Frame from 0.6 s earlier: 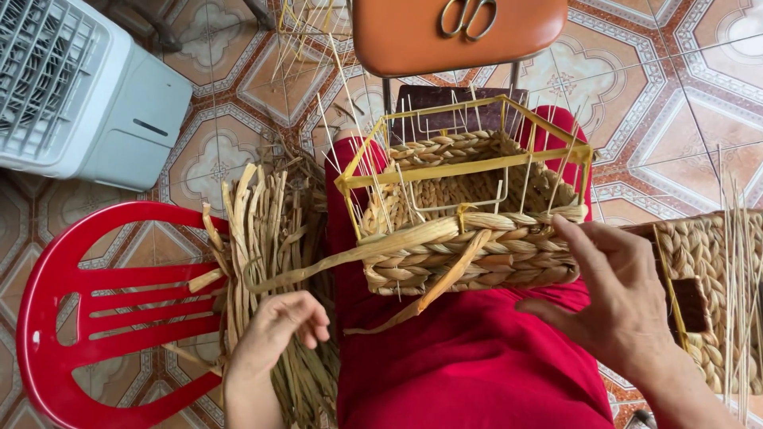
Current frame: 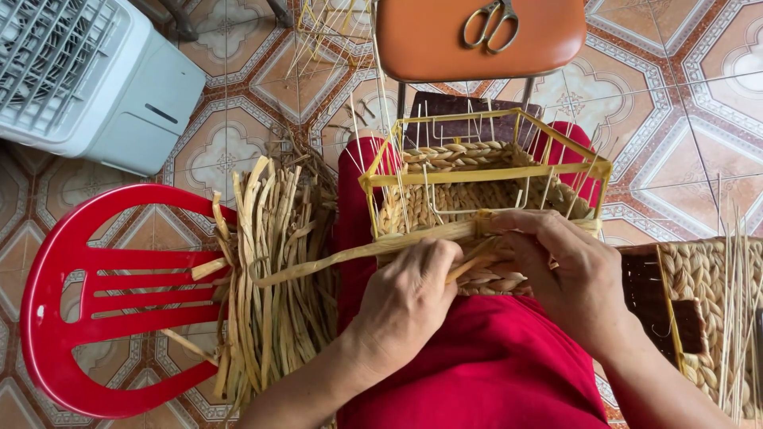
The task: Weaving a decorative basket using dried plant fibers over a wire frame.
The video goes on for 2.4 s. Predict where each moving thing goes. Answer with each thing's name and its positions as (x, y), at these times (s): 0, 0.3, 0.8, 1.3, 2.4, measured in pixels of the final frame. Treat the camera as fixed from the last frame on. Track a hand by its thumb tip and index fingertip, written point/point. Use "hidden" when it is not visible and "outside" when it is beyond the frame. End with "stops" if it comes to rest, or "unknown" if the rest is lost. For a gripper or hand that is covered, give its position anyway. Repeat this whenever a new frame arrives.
flat pale dried fiber strand: (364, 250) (364, 250) (323, 240) (332, 295) (429, 318)
golden tapered dried fiber strand: (455, 273) (408, 350) (429, 237) (375, 218) (297, 171)
left hand: (453, 269)/(448, 260) (483, 279)/(463, 261) (440, 252)/(448, 246) (433, 249)/(429, 241) (441, 246)/(427, 213)
right hand: (510, 238)/(504, 220) (504, 234)/(497, 217) (467, 255)/(457, 223) (481, 229)/(483, 212) (462, 241)/(451, 217)

